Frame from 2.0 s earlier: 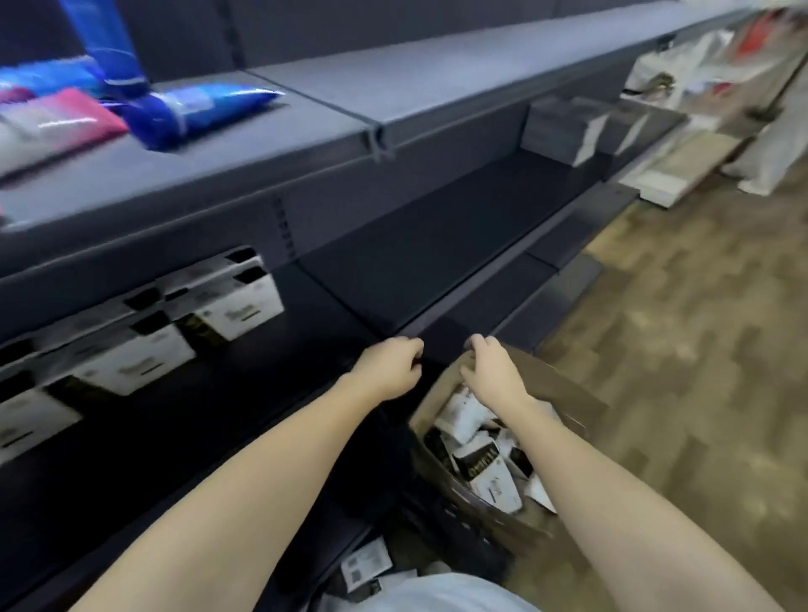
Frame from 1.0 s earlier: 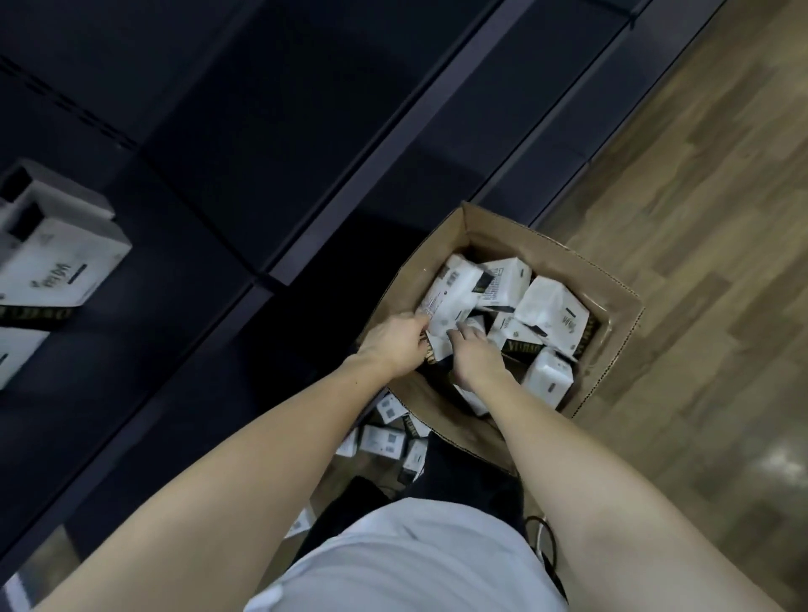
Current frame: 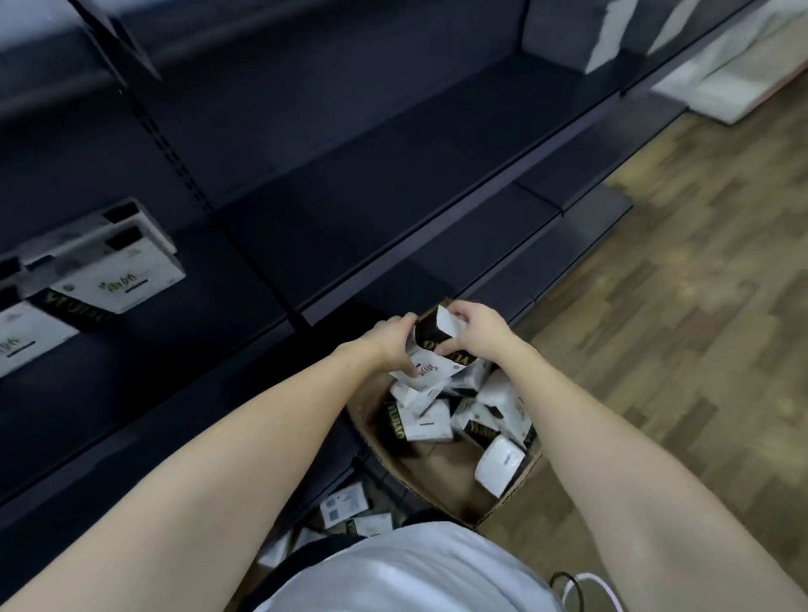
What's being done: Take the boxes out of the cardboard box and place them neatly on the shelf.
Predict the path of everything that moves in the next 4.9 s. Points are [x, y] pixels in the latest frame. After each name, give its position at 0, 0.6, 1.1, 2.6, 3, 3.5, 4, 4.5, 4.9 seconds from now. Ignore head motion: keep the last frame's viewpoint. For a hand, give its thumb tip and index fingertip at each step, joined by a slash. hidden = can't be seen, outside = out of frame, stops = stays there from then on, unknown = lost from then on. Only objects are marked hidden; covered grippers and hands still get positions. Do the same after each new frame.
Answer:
white and black tissue box: [432, 352] [360, 284] [94, 327] outside outside outside outside stops
left hand: [420, 381]/[415, 331] [377, 298]/[355, 260] [111, 330]/[88, 299] outside outside outside outside [220, 391]/[219, 386] [364, 403]/[365, 397]
right hand: [433, 354]/[444, 314] [386, 291]/[399, 259] [163, 347]/[178, 323] outside outside outside [45, 405]/[38, 364] [318, 397]/[327, 368] [436, 429]/[446, 412]

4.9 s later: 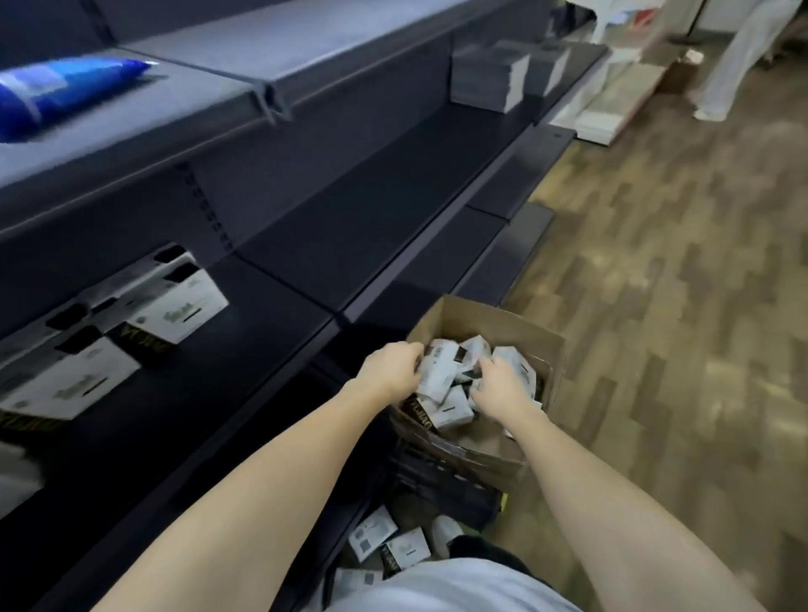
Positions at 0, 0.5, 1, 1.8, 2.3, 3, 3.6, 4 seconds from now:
white and black tissue box: hidden [535, 400] [514, 395] [464, 345] [425, 309] [302, 288] [157, 365] [97, 405]
left hand: [418, 367]/[415, 364] [467, 374]/[463, 368] [462, 369]/[458, 365] [451, 357]/[437, 336] [443, 308]/[420, 283] [302, 284]/[284, 278] [71, 437]/[73, 450] outside
right hand: [474, 384]/[477, 371] [500, 401]/[494, 376] [512, 421]/[506, 397] [465, 319]/[474, 320] [443, 254]/[448, 275] [316, 297]/[325, 278] [158, 381]/[155, 331] [91, 425]/[50, 377]

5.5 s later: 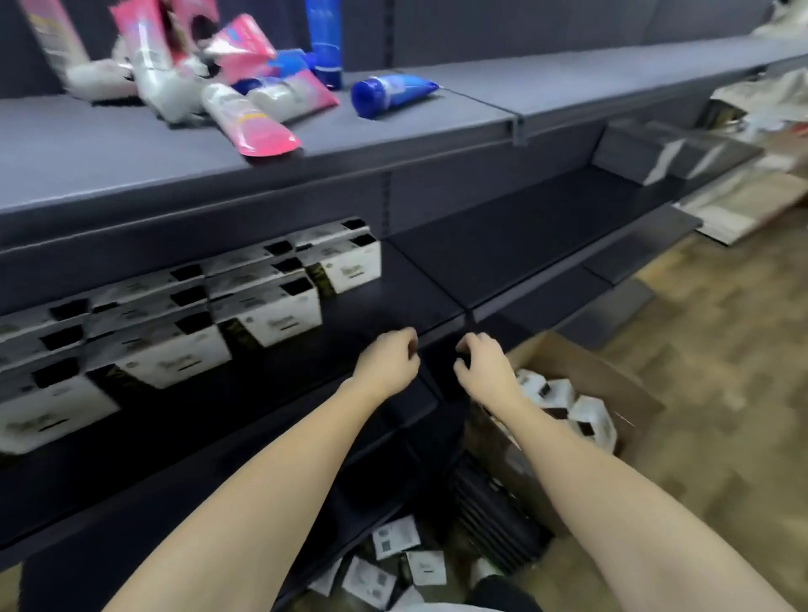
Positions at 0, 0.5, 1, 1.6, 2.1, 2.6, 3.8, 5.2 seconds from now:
white and black tissue box: [592, 423] [592, 423] [592, 423] [602, 415] [601, 419] [601, 428] [441, 316] [372, 287]
left hand: [414, 352]/[415, 349] [528, 385]/[527, 384] [571, 403]/[568, 396] [562, 397]/[558, 393] [563, 403]/[559, 398] [555, 403]/[548, 395] [465, 310]/[436, 292] [291, 330]/[282, 322]
right hand: [459, 358]/[460, 349] [563, 413]/[563, 407] [583, 423]/[586, 410] [581, 420]/[564, 409] [586, 428]/[570, 415] [604, 419]/[580, 409] [482, 318]/[478, 290] [359, 299]/[349, 266]

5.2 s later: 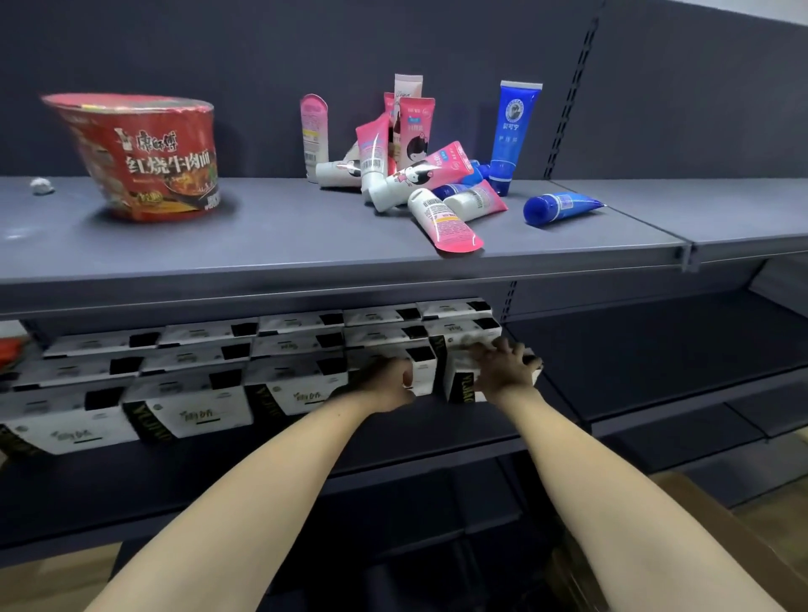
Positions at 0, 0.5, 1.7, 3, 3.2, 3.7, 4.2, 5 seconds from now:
white and black tissue box: [490, 371] [473, 363] stops
white and black tissue box: [612, 539] [612, 539] [612, 539] [614, 537] [624, 539] [667, 528] [672, 487] [430, 406]
left hand: [412, 395]/[406, 385] [400, 387]/[396, 380] [668, 500]/[667, 493] [622, 531]/[615, 520] [630, 529]/[623, 519] [688, 516]/[666, 461] [693, 499]/[680, 461] [439, 416]/[416, 361]
right hand: [478, 381]/[474, 347] [468, 358]/[452, 323] [695, 525]/[694, 517] [617, 528]/[631, 568] [624, 534]/[626, 559] [695, 563]/[692, 553] [721, 502]/[704, 467] [474, 401]/[476, 398]

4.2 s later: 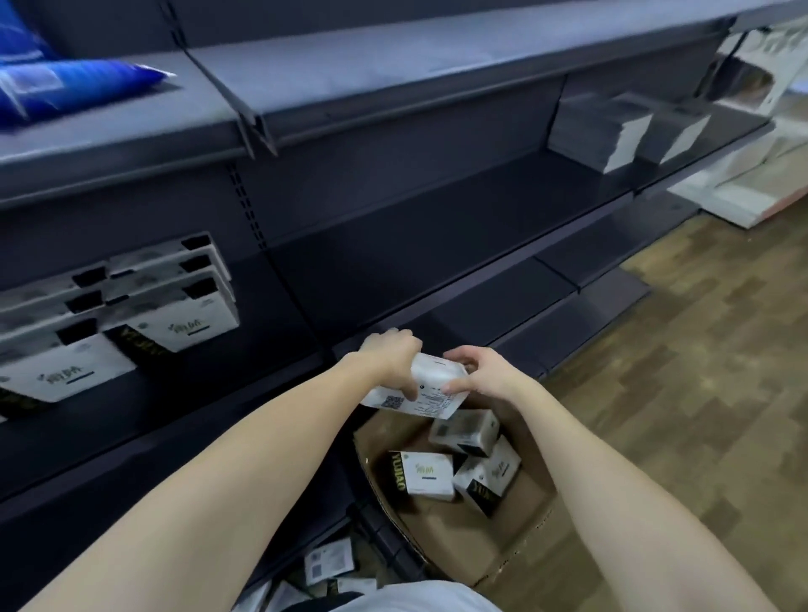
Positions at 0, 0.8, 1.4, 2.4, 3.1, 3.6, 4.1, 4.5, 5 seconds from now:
white and black tissue box: [419, 385] [122, 384] outside outside outside outside outside outside outside
left hand: [418, 398]/[414, 362] [35, 420]/[27, 351] outside outside outside outside outside outside [67, 423]/[75, 421]
right hand: [442, 393]/[443, 359] [111, 381]/[144, 369] outside outside outside outside outside outside [149, 426]/[162, 420]

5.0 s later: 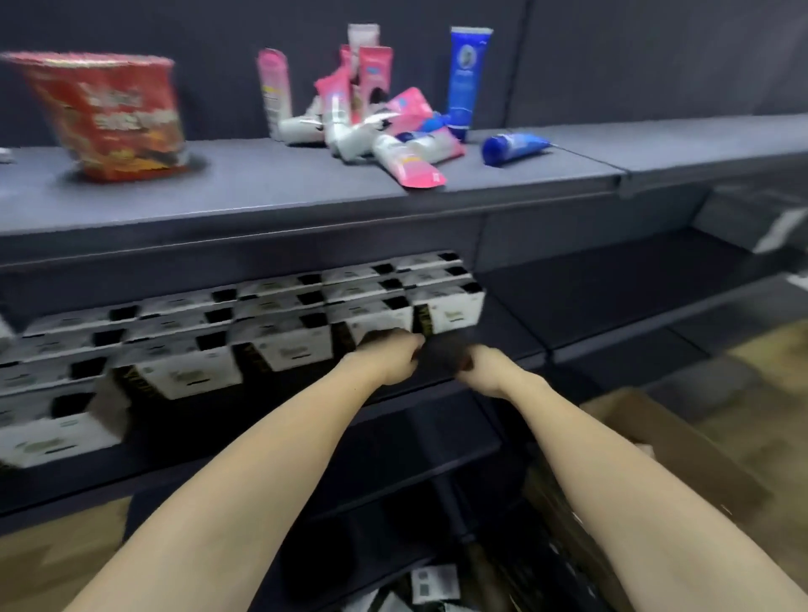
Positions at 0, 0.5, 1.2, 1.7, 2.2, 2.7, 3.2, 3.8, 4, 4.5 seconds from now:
white and black tissue box: hidden [579, 492] [579, 492] [578, 491] [577, 491] [609, 431] [531, 355] [362, 330] [308, 343] [224, 392]
left hand: [414, 358]/[414, 359] [563, 408]/[559, 408] [605, 447]/[598, 448] [581, 453]/[574, 450] [578, 444]/[575, 442] [569, 416]/[588, 384] [510, 370]/[511, 328] [339, 343]/[338, 290] [269, 363]/[251, 297] [125, 396]/[129, 345]
right hand: [458, 374]/[459, 373] [597, 430]/[599, 431] [612, 491]/[604, 483] [575, 503]/[567, 467] [567, 482]/[581, 474] [606, 409]/[604, 423] [534, 325]/[525, 342] [375, 313]/[367, 328] [328, 340]/[325, 334] [243, 404]/[243, 349]

